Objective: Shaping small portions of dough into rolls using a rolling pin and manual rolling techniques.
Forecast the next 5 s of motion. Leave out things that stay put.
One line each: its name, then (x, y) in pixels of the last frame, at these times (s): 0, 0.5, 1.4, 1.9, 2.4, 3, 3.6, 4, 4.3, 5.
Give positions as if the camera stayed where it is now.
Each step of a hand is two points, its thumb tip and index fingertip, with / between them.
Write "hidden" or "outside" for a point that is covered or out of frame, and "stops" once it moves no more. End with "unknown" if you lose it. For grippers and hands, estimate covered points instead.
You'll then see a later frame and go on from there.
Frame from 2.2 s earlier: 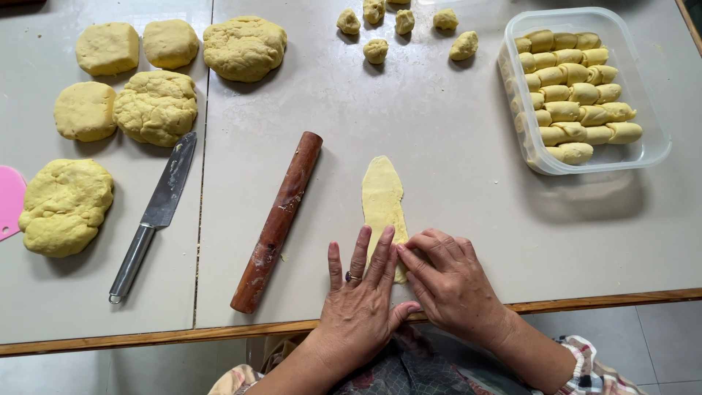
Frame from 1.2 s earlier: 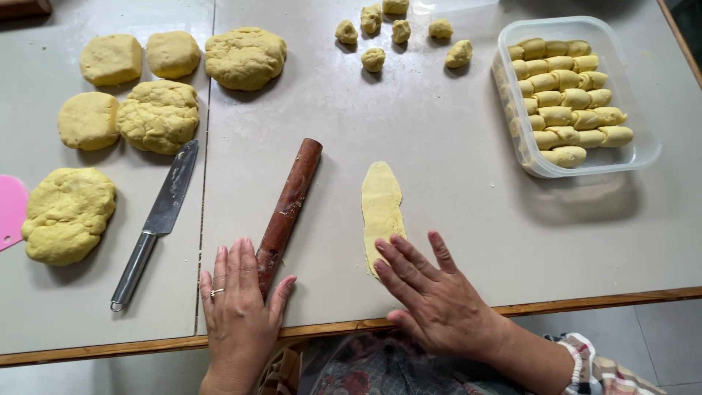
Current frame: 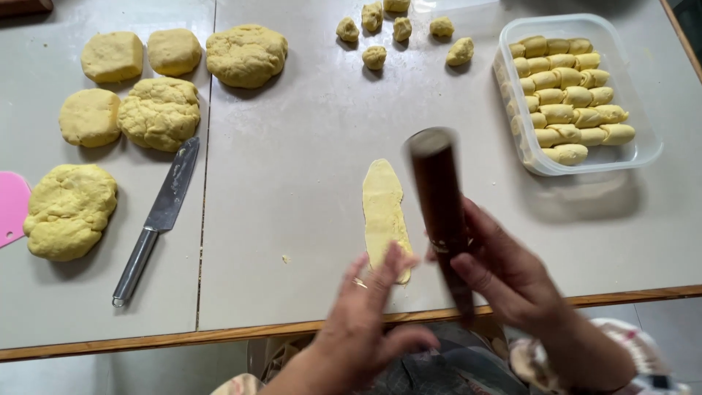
reddish-brown wooden rolling pin: (448, 228) (430, 248) (443, 264) (451, 278) (460, 263) (459, 281) (445, 275) (449, 284) (451, 292) (480, 226)
left hand: (421, 336)/(381, 248) (377, 280)/(362, 231) (380, 312)/(370, 260) (359, 316)/(355, 277) (367, 290)/(366, 259) (407, 261)/(409, 221) (409, 308)/(452, 278) (402, 261)/(415, 236) (387, 267)/(428, 246) (428, 311)/(401, 236)
right hand: (461, 268)/(452, 206) (423, 268)/(400, 241) (430, 297)/(413, 268) (446, 288)/(435, 268) (458, 257)/(436, 241) (440, 256)/(415, 261) (433, 245)/(414, 255) (433, 250)/(419, 273) (432, 253)/(410, 266) (484, 207)/(471, 212)

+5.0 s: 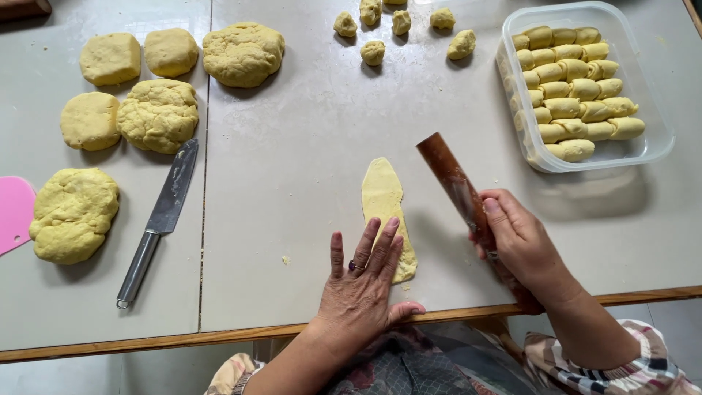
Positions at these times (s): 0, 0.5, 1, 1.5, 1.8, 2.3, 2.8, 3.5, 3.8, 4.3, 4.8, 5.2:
reddish-brown wooden rolling pin: (480, 223) (485, 205) (483, 205) (483, 205) (483, 205) (484, 201) (422, 196) (414, 146) (417, 116) (414, 101) stops
left hand: (427, 310)/(400, 234) (423, 309)/(397, 238) (425, 311)/(394, 235) (426, 311)/(393, 235) (429, 302)/(397, 234) (423, 308)/(380, 227) (372, 195)/(348, 152) (326, 124)/(312, 97) (366, 177)/(360, 152) (382, 206)/(362, 164) (374, 206)/(363, 161) (343, 209)/(383, 165)
right hand: (484, 204)/(471, 209) (458, 216)/(461, 190) (402, 296)/(398, 259) (403, 283)/(394, 248) (398, 285)/(389, 253) (465, 209)/(462, 171) (410, 210)/(395, 177) (388, 127)/(395, 93) (393, 113)/(391, 88) (395, 165)/(384, 117) (393, 166)/(380, 124) (386, 181)/(371, 171)

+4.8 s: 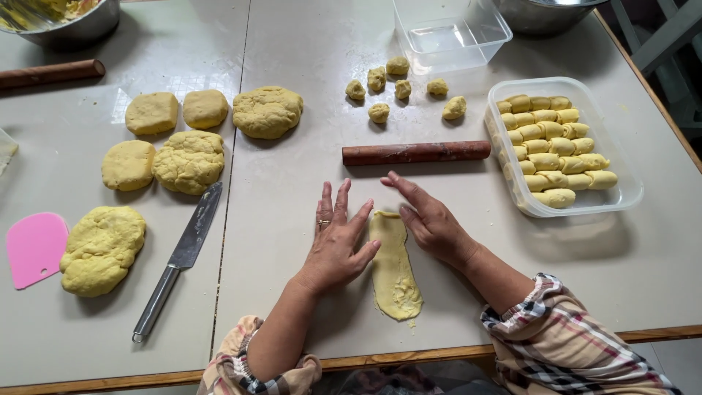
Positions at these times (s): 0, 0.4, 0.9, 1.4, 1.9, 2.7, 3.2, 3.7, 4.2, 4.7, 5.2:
small piece of yellow dough: (394, 266) (394, 268) (395, 270) (397, 277) (397, 283) (398, 302) (397, 313) hidden hidden hidden hidden
left hand: (382, 246)/(371, 205) (356, 248)/(391, 209) (382, 243)/(377, 211) (386, 251)/(375, 218) (383, 279)/(376, 241) (388, 328)/(375, 266) (318, 298)/(297, 244) (290, 307)/(265, 258) (296, 306)/(272, 257) stops
right hand: (400, 210)/(388, 174) (394, 223)/(381, 214) (397, 231)/(382, 209) (395, 246)/(378, 210) (413, 262)/(389, 235) (420, 313)/(396, 275) (400, 321)/(375, 282) (400, 360)/(378, 343) (343, 336)/(326, 291) (341, 355)/(325, 306) (340, 297)/(336, 253)

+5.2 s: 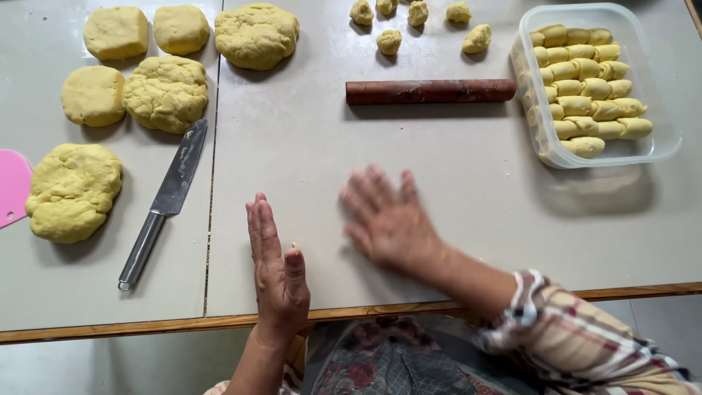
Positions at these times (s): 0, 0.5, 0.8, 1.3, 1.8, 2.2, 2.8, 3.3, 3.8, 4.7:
reddish-brown wooden rolling pin: (430, 91) (430, 91) (430, 91) (457, 138) (456, 174) (455, 176) (449, 165) (446, 154) (440, 137) (432, 114)
small piece of yellow dough: hidden (385, 222) (399, 173) stops
left hand: (292, 256)/(264, 205) (297, 251)/(267, 201) (314, 246)/(281, 195) (357, 204)/(348, 163) (394, 195)/(386, 156) (391, 196)/(383, 164) (369, 139)/(359, 103) (367, 131)/(354, 91) (379, 109)/(365, 86) (374, 84)/(342, 61)
right hand: (341, 248)/(337, 201) (389, 237)/(383, 221) (410, 137)/(415, 118) (449, 148)/(430, 117) (443, 189)/(421, 163) (429, 196)/(414, 158) (404, 142)/(398, 119) (414, 166)/(408, 142) (405, 117)/(398, 110) (399, 101)/(418, 97)

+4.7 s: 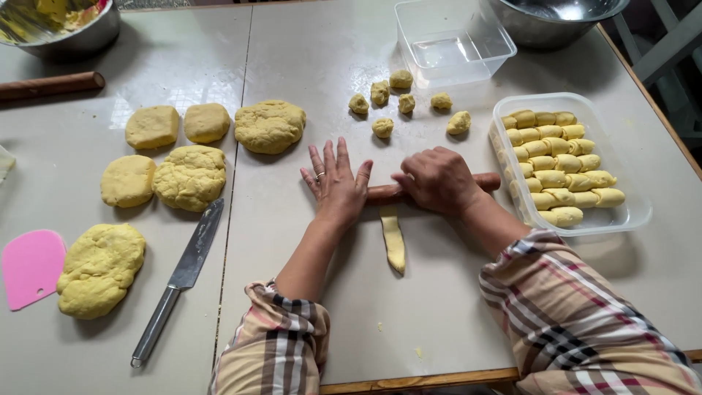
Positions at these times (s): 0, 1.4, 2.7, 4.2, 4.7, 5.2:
reddish-brown wooden rolling pin: (422, 189) (423, 199) (438, 263) (432, 255) (432, 267) (438, 301)
left hand: (371, 163)/(342, 143) (376, 172)/(351, 154) (393, 293)/(382, 244) (390, 273)/(373, 230) (390, 258)/(372, 222) (395, 349)/(387, 299)
right hand: (392, 179)/(410, 174) (398, 185)/(400, 162) (423, 285)/(411, 247) (421, 274)/(414, 243) (409, 268)/(402, 235) (444, 327)/(416, 303)

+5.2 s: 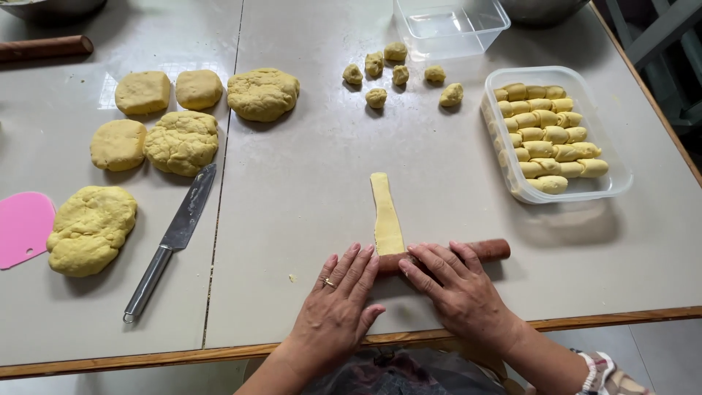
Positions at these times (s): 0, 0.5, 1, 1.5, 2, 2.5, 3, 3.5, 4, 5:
reddish-brown wooden rolling pin: (426, 259) (420, 219) (415, 195) (413, 188) (409, 172) (402, 152) (401, 124) stops
left hand: (383, 306)/(376, 258) (393, 244)/(378, 199) (381, 182)/(361, 161) (372, 193)/(355, 155) (374, 154)/(353, 135) (331, 141)/(314, 114) (337, 161)/(339, 142) (371, 181)/(367, 166) (371, 176)/(369, 172) (377, 189)/(375, 188)
right hand: (431, 285)/(404, 262) (414, 228)/(397, 210) (388, 192)/(387, 162) (405, 203)/(397, 177) (387, 169)/(390, 147) (387, 153)/(390, 129) (396, 163)/(378, 146) (394, 175)/(381, 136) (388, 177)/(380, 174) (382, 196)/(381, 186)

